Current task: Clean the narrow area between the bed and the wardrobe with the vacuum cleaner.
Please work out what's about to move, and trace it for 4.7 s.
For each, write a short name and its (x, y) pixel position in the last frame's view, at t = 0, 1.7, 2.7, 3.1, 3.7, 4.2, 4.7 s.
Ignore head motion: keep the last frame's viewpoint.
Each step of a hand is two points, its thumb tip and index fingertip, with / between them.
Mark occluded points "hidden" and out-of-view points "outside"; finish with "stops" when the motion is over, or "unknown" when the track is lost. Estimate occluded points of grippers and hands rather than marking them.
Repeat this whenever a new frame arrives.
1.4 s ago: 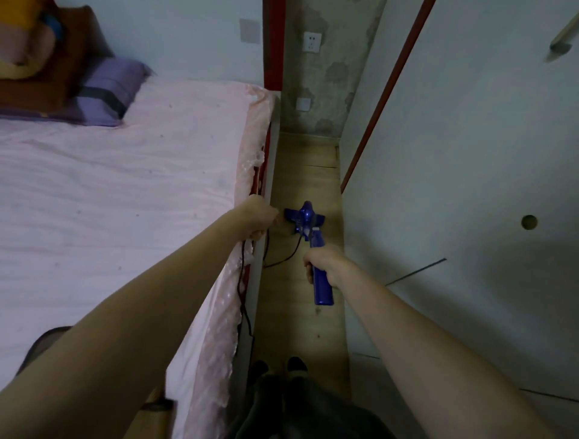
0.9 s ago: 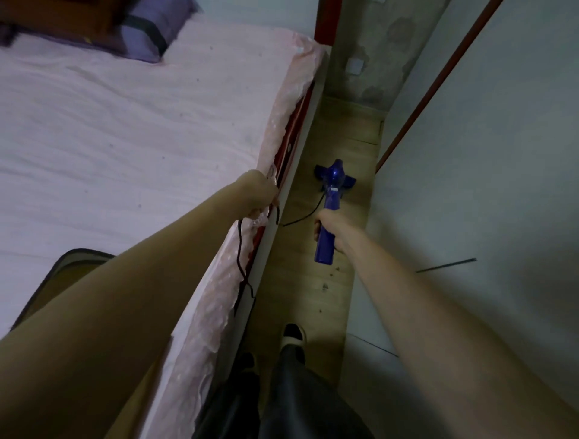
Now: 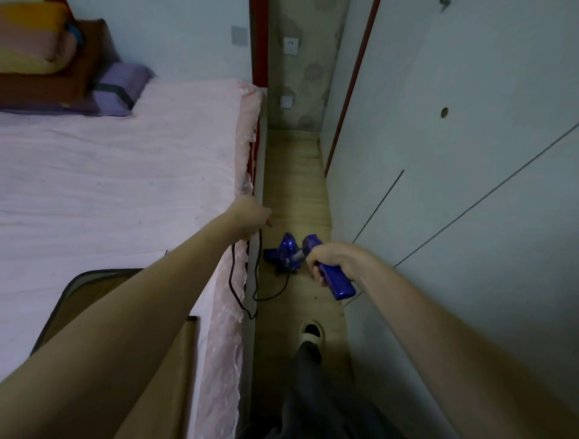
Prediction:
blue stick vacuum cleaner: (302, 255) hidden (297, 206) (289, 285) (287, 323) (297, 241) (309, 229)
black power cord: (233, 269) (244, 202) (221, 248) (189, 338) (201, 383) (221, 340) (235, 314)
left hand: (266, 214)/(269, 225) (258, 164)/(260, 168) (241, 200)/(240, 208) (217, 270)/(222, 285) (230, 311)/(232, 327) (239, 283)/(243, 295) (258, 263)/(257, 273)

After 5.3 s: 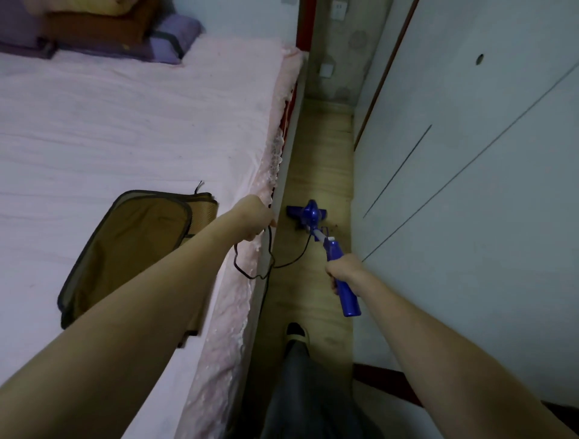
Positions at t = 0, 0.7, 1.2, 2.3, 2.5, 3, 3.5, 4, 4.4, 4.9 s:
blue stick vacuum cleaner: (325, 239) (275, 320) (309, 260) (337, 198) (342, 183) (351, 202) (332, 285) (305, 325) (332, 274) (354, 202)
black power cord: (236, 262) (184, 354) (215, 311) (265, 238) (282, 228) (283, 244) (239, 324) (197, 406) (224, 352) (293, 251)
left hand: (271, 219)/(272, 228) (226, 284)/(234, 296) (254, 251)/(258, 256) (292, 199)/(289, 205) (303, 195)/(301, 199) (308, 203)/(305, 208) (281, 267)/(286, 271) (248, 323)/(250, 327) (275, 274)/(272, 280) (323, 202)/(318, 211)
right hand: (325, 276)/(332, 269) (248, 338)/(264, 331) (291, 280)/(300, 276) (327, 229)/(333, 227) (335, 214)/(341, 210) (348, 230)/(355, 225) (318, 311)/(322, 305) (286, 343)/(297, 329) (315, 300)/(319, 288) (344, 231)/(345, 228)

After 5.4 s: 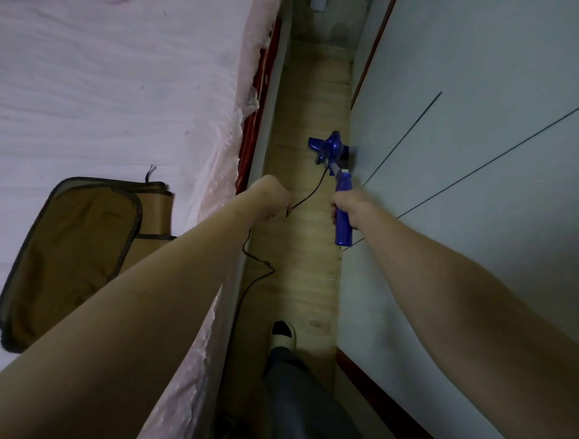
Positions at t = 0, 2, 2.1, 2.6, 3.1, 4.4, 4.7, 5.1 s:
blue stick vacuum cleaner: (338, 174) outside outside outside outside outside outside outside
black power cord: (247, 253) outside outside outside outside outside outside outside
left hand: (286, 201)/(286, 211) outside outside outside outside outside outside outside
right hand: (327, 208)/(330, 203) outside outside outside outside outside outside outside

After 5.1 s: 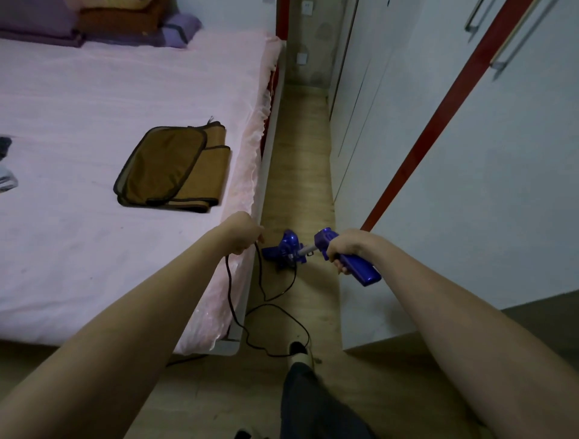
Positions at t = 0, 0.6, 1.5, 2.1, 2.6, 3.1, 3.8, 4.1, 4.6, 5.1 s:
blue stick vacuum cleaner: (312, 250) (284, 184) (294, 189) (296, 287) (292, 334) (302, 269) (330, 257) (332, 300) (275, 361) (291, 302)
black power cord: (230, 299) (242, 248) (235, 260) (211, 344) (217, 363) (224, 343) (246, 330) (238, 360) (188, 400) (180, 369)
left hand: (260, 233)/(259, 242) (258, 195)/(258, 206) (242, 207)/(247, 217) (234, 274)/(236, 287) (247, 290)/(249, 300) (249, 277)/(247, 286) (270, 263)/(267, 271) (275, 292)/(273, 297) (231, 323)/(232, 334) (218, 292)/(224, 303)
right hand: (331, 261)/(327, 253) (272, 194)/(280, 192) (289, 218)/(290, 215) (292, 326)/(295, 315) (292, 367)/(296, 351) (306, 312)/(311, 301) (352, 287)/(352, 277) (356, 334)/(356, 321) (250, 370)/(267, 362) (279, 315)/(284, 307)

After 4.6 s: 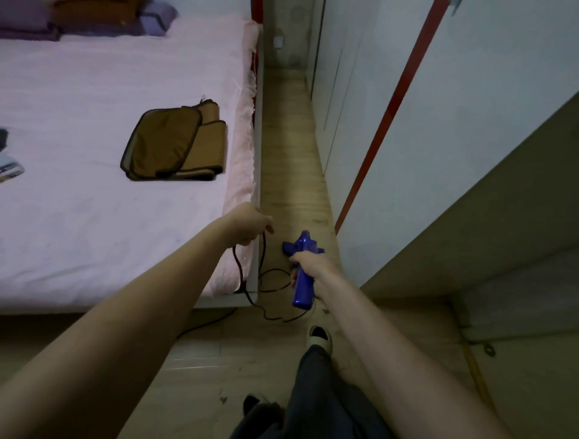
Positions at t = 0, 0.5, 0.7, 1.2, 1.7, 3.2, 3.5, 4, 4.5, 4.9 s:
blue stick vacuum cleaner: (305, 256) (310, 218) (322, 195) (339, 159) (336, 161) (343, 270) (356, 285) (407, 324) (464, 419) outside
black power cord: (243, 282) (230, 268) (243, 241) (285, 205) (284, 198) (267, 299) (286, 321) (376, 417) outside outside
left hand: (269, 222)/(271, 232) (253, 206)/(257, 216) (268, 184)/(267, 194) (305, 160)/(308, 168) (305, 155)/(306, 164) (307, 245)/(306, 254) (322, 262)/(319, 270) (383, 341)/(384, 351) outside outside
right hand: (287, 261)/(297, 261) (301, 228)/(304, 225) (316, 214)/(318, 212) (337, 178)/(339, 176) (336, 185)/(341, 182) (352, 306)/(356, 296) (363, 323)/(367, 314) (418, 371)/(410, 352) outside outside

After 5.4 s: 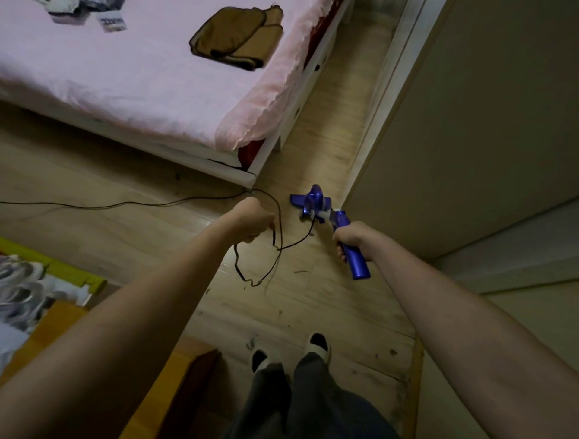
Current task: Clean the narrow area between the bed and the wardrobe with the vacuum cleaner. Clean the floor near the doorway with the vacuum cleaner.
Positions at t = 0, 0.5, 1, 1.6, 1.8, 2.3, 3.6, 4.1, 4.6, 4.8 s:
blue stick vacuum cleaner: (331, 216) (346, 245) (338, 235) (324, 274) (299, 270) (264, 198) (215, 128) (155, 138) (159, 144) (195, 148)
black power cord: (239, 272) (259, 270) (247, 281) (243, 276) (226, 275) (190, 227) (194, 101) (158, 114) (144, 114) (160, 106)
left hand: (273, 218)/(274, 227) (301, 210)/(301, 221) (281, 224)/(282, 234) (284, 212)/(284, 225) (263, 208)/(265, 219) (231, 167)/(230, 176) (248, 103)/(241, 113) (197, 114)/(194, 122) (177, 117)/(177, 123) (196, 106)/(195, 113)
right hand: (335, 246)/(336, 239) (353, 274)/(354, 268) (340, 268)/(346, 258) (319, 267)/(321, 267) (285, 253)/(294, 253) (240, 180)/(256, 186) (221, 110)/(226, 121) (148, 124)/(154, 133) (143, 136)/(152, 142) (174, 145)/(181, 154)

